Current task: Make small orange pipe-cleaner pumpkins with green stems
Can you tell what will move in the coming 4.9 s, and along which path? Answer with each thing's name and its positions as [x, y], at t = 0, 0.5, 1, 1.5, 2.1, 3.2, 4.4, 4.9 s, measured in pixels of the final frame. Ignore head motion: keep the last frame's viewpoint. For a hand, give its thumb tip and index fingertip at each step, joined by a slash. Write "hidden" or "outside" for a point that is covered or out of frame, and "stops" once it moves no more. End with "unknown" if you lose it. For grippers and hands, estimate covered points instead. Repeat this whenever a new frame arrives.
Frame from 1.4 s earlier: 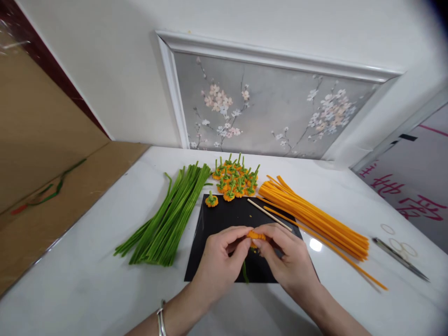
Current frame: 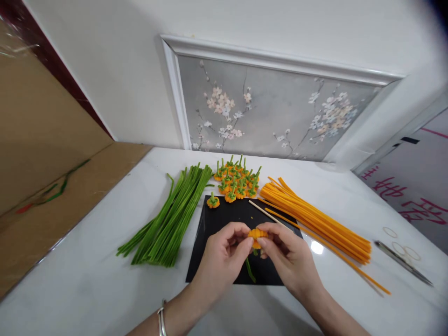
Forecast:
left hand: [253, 240]/[255, 239] [254, 241]/[258, 244] [259, 237]/[258, 238] [253, 233]/[251, 234] [256, 232]/[257, 236] [258, 236]/[262, 240] [261, 237]/[262, 235] [257, 234]/[254, 229]

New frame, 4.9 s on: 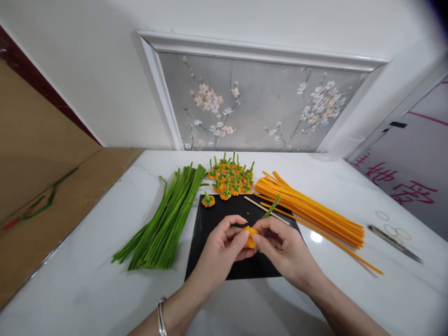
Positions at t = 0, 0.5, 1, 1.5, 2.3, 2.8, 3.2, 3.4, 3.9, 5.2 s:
left hand: [251, 231]/[249, 226] [253, 233]/[253, 235] [246, 226]/[249, 231] [250, 230]/[252, 234] [250, 239]/[247, 229] [250, 238]/[246, 235] [258, 244]/[253, 242] [257, 244]/[252, 237] [249, 232]/[250, 234] [248, 229]/[246, 211]
right hand: [253, 234]/[252, 236] [254, 236]/[252, 239] [255, 231]/[254, 231] [254, 231]/[252, 235] [267, 227]/[260, 209] [268, 230]/[258, 234] [260, 234]/[255, 242] [256, 229]/[256, 240] [262, 233]/[254, 241] [269, 236]/[253, 236]

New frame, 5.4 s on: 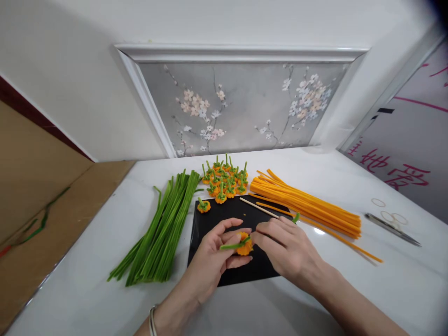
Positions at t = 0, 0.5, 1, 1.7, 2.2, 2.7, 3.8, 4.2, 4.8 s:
left hand: [247, 242]/[240, 222] [247, 243]/[246, 237] [241, 241]/[250, 237] [243, 242]/[245, 245] [242, 246]/[249, 247] [243, 247]/[247, 249] [236, 248]/[250, 239] [239, 246]/[245, 240] [244, 250]/[248, 247]
right hand: [262, 238]/[250, 240] [262, 235]/[251, 239] [254, 244]/[249, 251] [249, 242]/[246, 247] [249, 239]/[250, 244] [250, 238]/[249, 250] [243, 235]/[249, 248] [244, 237]/[252, 251] [252, 244]/[249, 251]

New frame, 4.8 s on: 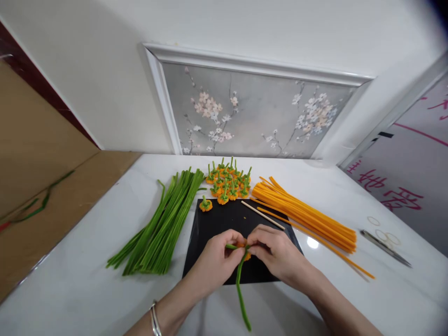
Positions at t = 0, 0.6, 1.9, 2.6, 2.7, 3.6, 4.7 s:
orange pipe-cleaner pumpkin with green stem: [246, 251] [246, 257] [240, 261] [244, 252] [244, 252] [245, 242] [244, 239]
left hand: [244, 250]/[248, 248] [248, 260]/[250, 258] [242, 267]/[248, 253] [248, 257]/[249, 241] [247, 255]/[249, 238] [247, 236]/[247, 238] [242, 242]/[248, 246]
right hand: [252, 246]/[248, 252] [251, 246]/[246, 256] [244, 261]/[244, 269] [251, 245]/[248, 253] [250, 244]/[247, 250] [250, 252]/[252, 252] [247, 234]/[255, 238]

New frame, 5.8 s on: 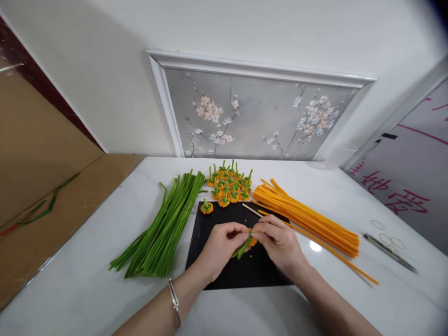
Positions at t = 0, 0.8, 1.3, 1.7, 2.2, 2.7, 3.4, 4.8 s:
orange pipe-cleaner pumpkin with green stem: [251, 240] [248, 228] [248, 236] [248, 237] [250, 242] [250, 242] [238, 223] [244, 233]
left hand: [255, 233]/[252, 236] [244, 230]/[253, 230] [249, 232]/[249, 229] [251, 233]/[250, 233] [252, 237]/[252, 235] [252, 239]/[250, 237] [234, 214]/[240, 216] [250, 229]/[247, 230]
right hand: [256, 230]/[252, 237] [251, 226]/[254, 237] [254, 226]/[244, 232] [251, 230]/[242, 230] [254, 232]/[243, 235] [254, 231]/[242, 237] [242, 237]/[242, 234] [248, 230]/[246, 236]

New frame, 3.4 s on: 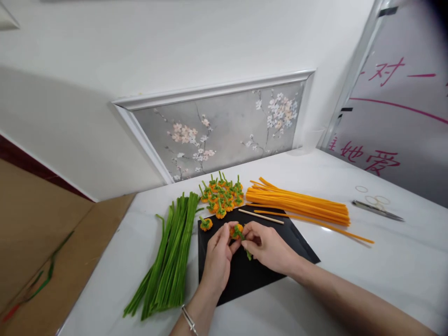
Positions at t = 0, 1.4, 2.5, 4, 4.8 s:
orange pipe-cleaner pumpkin with green stem: [237, 231] [245, 239] [245, 233] [248, 240] [245, 234]
left hand: [230, 225]/[237, 224] [248, 234]/[247, 235] [244, 233]/[244, 233] [247, 235]/[247, 236] [243, 237]/[247, 238]
right hand: [245, 244]/[244, 240] [248, 235]/[248, 241] [244, 236]/[249, 242] [254, 233]/[250, 240] [244, 235]/[252, 245]

